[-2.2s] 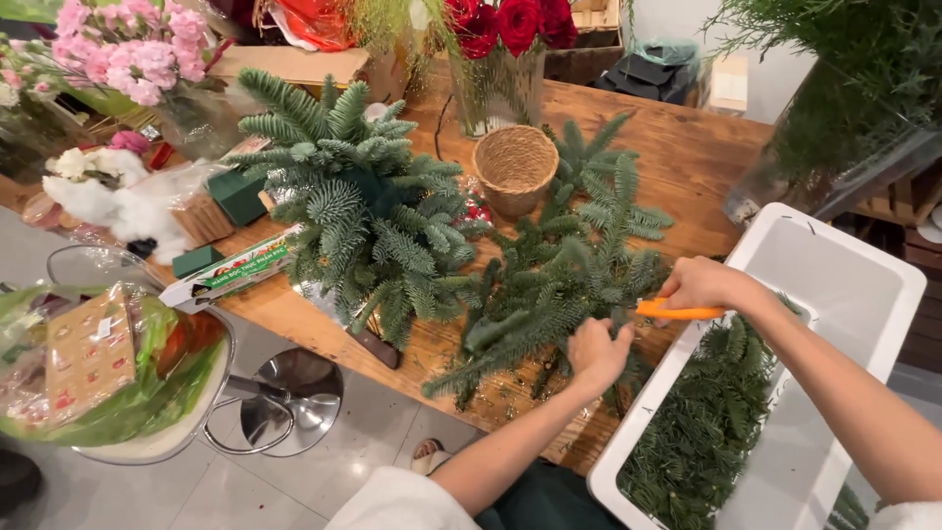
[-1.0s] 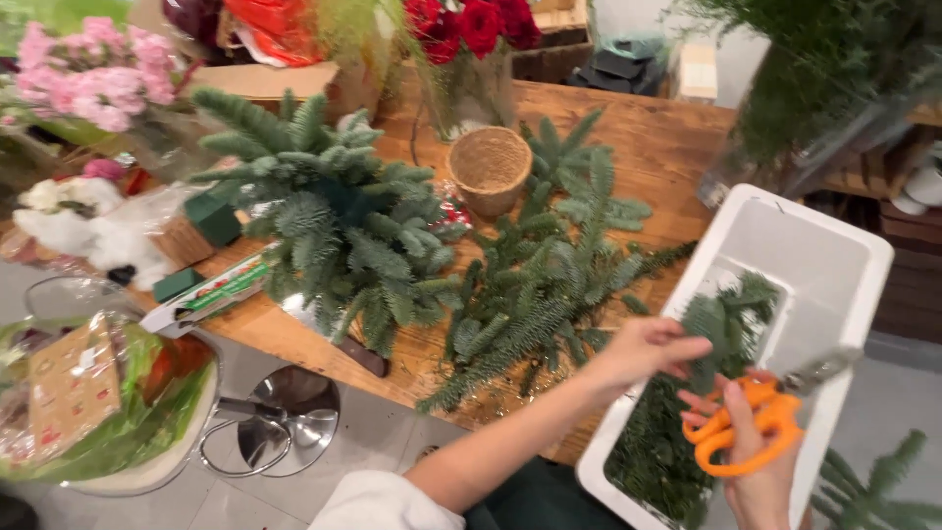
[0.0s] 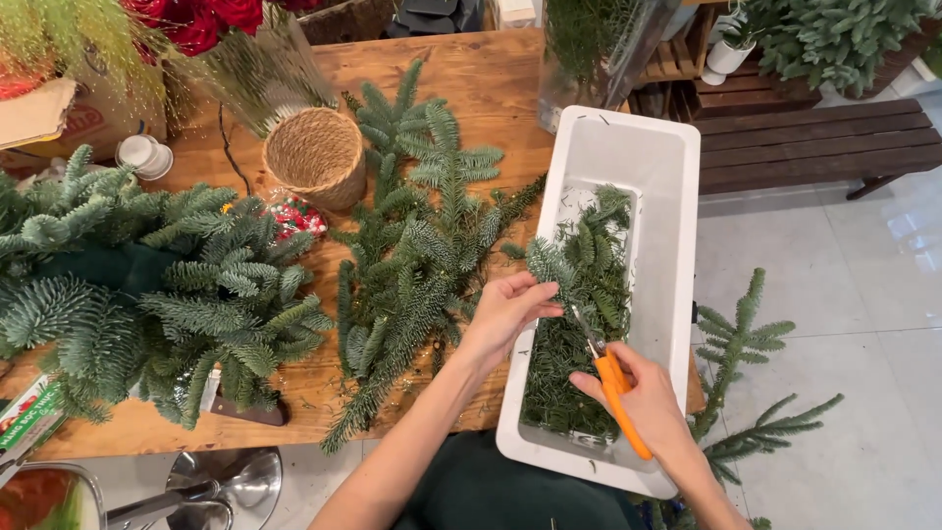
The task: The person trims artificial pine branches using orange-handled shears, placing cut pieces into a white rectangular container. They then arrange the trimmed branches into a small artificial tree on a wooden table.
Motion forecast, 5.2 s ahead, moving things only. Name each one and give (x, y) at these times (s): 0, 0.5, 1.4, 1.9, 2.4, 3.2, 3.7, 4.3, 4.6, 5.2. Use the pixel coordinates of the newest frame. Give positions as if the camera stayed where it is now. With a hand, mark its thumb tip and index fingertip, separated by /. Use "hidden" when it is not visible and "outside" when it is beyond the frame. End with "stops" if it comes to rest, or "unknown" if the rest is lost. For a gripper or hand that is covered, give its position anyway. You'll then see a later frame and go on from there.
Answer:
orange-handled shears: (612, 386) (622, 395) (620, 387) (501, 353) (457, 352) (459, 329) stops
small fir sprig: (552, 269) (547, 265) (554, 272) (402, 260) (76, 402) (96, 291) (66, 289) (62, 287) (92, 277) (97, 291)
left hand: (558, 289)/(553, 295) (547, 281)/(544, 279) (557, 291)/(554, 291) (421, 283)/(404, 247) (111, 382)/(77, 412) outside outside outside outside outside
right hand: (571, 375)/(603, 379) (612, 382)/(588, 389) (591, 370)/(592, 383) (503, 379)/(483, 340) (437, 352)/(428, 350) (47, 316)/(67, 285) (62, 298)/(31, 267) (48, 297)/(31, 268) (64, 284)/(60, 248) (83, 285)/(69, 263)

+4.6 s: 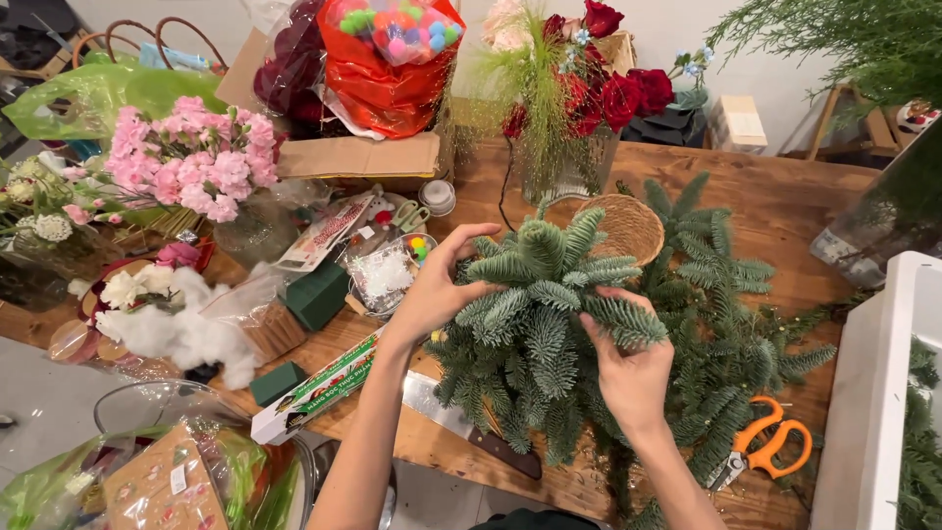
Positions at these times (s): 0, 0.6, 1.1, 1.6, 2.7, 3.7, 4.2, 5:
small fir sprig: (623, 318) (618, 331) (612, 329) (593, 334) (593, 309) (598, 317) (595, 325) (613, 339)
left hand: (496, 289)/(498, 222) (510, 286)/(521, 252) (523, 275)/(523, 265) (517, 272)/(516, 267) (526, 266)/(524, 262) (504, 288)/(521, 251) (496, 286)/(522, 227) (752, 488)/(733, 448)
right hand: (587, 316)/(601, 288) (595, 320)/(605, 301) (592, 317)/(607, 305) (578, 310)/(582, 316) (578, 313)/(581, 306) (570, 310)/(576, 301) (570, 325)/(582, 299) (763, 484)/(753, 481)

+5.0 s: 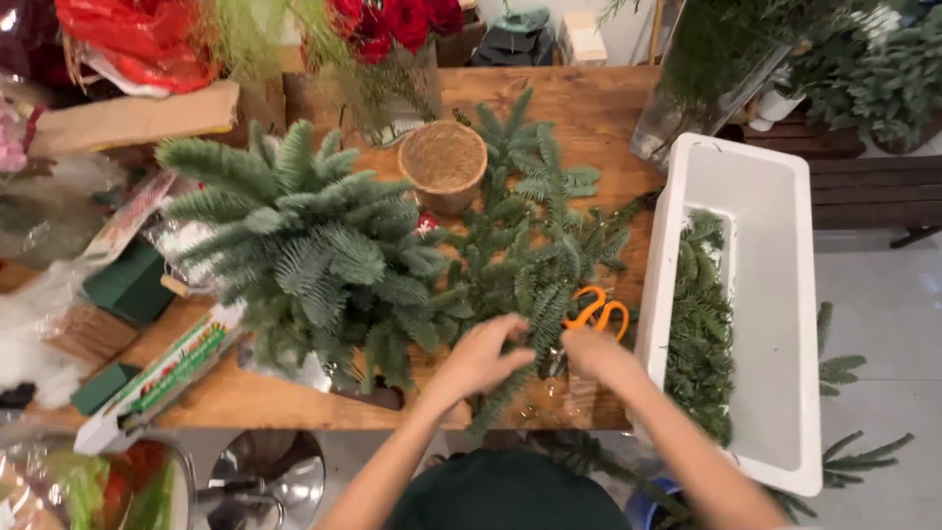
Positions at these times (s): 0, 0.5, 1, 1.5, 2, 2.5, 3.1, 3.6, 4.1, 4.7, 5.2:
orange-handled shears: (593, 318) (593, 318) (593, 318) (671, 301) (686, 300) (650, 316) (672, 315) (690, 316) (769, 412) outside outside
long forked fir branch: (556, 272) (562, 251) (554, 256) (557, 275) stops
bushy fir branch: (493, 258) (493, 258) (493, 258) (501, 249) (506, 244) (495, 246) (508, 271) (503, 249) (488, 255) (488, 255) hidden
left hand: (537, 363)/(529, 333) (537, 325)/(529, 323) (544, 304)/(533, 304) (498, 282)/(496, 267) (515, 254)/(514, 244) (498, 257)/(505, 243) (503, 273)/(509, 257) (519, 250)/(519, 246) (595, 275)/(600, 267) (731, 507)/(747, 513) outside
right hand: (583, 359)/(577, 359) (601, 314)/(589, 310) (600, 313)/(591, 310) (678, 317)/(679, 299) (677, 323)/(649, 302) (644, 300)/(624, 334) (684, 285)/(647, 330) (707, 288)/(664, 326) (732, 410)/(737, 401) outside outside

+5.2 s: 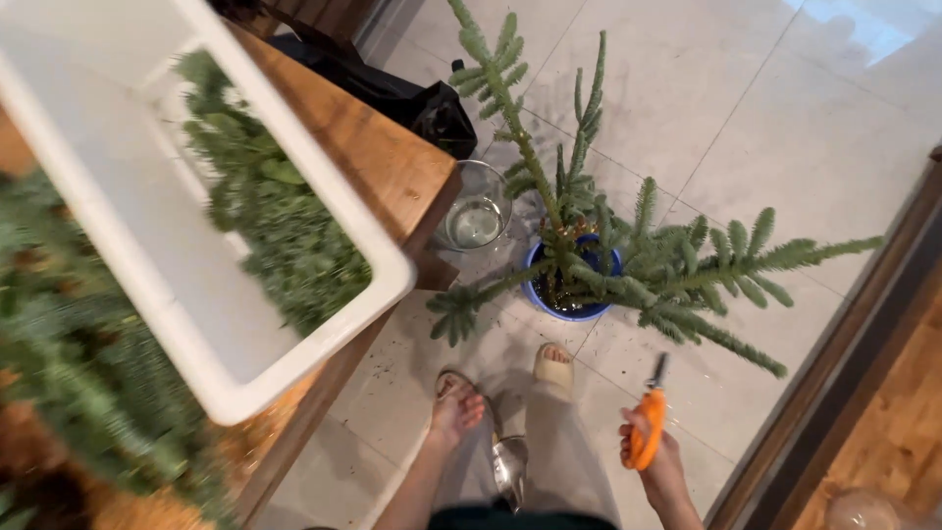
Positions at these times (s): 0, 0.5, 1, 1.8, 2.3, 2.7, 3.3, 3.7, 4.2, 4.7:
orange-handled shears: (648, 418) (563, 341) (610, 282) (670, 264) (668, 255) (622, 270) (616, 294) (622, 284) stops
fir branch with fan-shaped tip: (468, 305) (468, 305) (451, 296) (488, 230) (495, 262) stops
fir branch cutting: (618, 286) (618, 286) (618, 286) (618, 286) (618, 286) (583, 261) (590, 248) (587, 245) (587, 245) (592, 238)
left hand: (469, 387)/(475, 389) (466, 300)/(468, 307) (507, 287)/(507, 309) (515, 263)/(510, 255) (556, 263)/(562, 257) (596, 256)/(574, 251) (594, 251)/(578, 245) (591, 254)/(575, 247) (599, 258)/(583, 249) (591, 262)/(580, 246)
right hand: (625, 412)/(628, 416) (549, 344)/(556, 347) (591, 275)/(602, 270) (647, 260)/(653, 258) (653, 257)/(659, 259) (624, 282)/(635, 274) (616, 293)/(624, 297) (608, 286)/(622, 282) (603, 287)/(614, 288) (595, 298)/(602, 293)

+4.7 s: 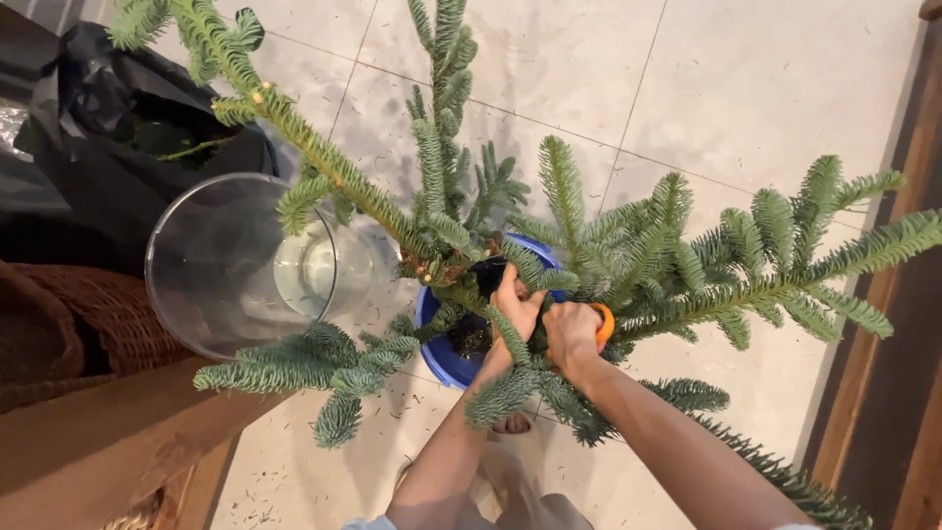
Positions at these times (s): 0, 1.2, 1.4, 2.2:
orange-handled shears: (589, 321) (645, 352) (641, 324) (631, 322)
fir branch cutting: (530, 280) (633, 248) (603, 242) (552, 217)
left hand: (541, 295)/(520, 269) (609, 287)/(579, 255) (593, 286)/(549, 280) (574, 252)/(534, 271)
right hand: (558, 350)/(569, 341) (639, 366)/(668, 349) (631, 346)/(651, 323) (620, 336)/(627, 325)

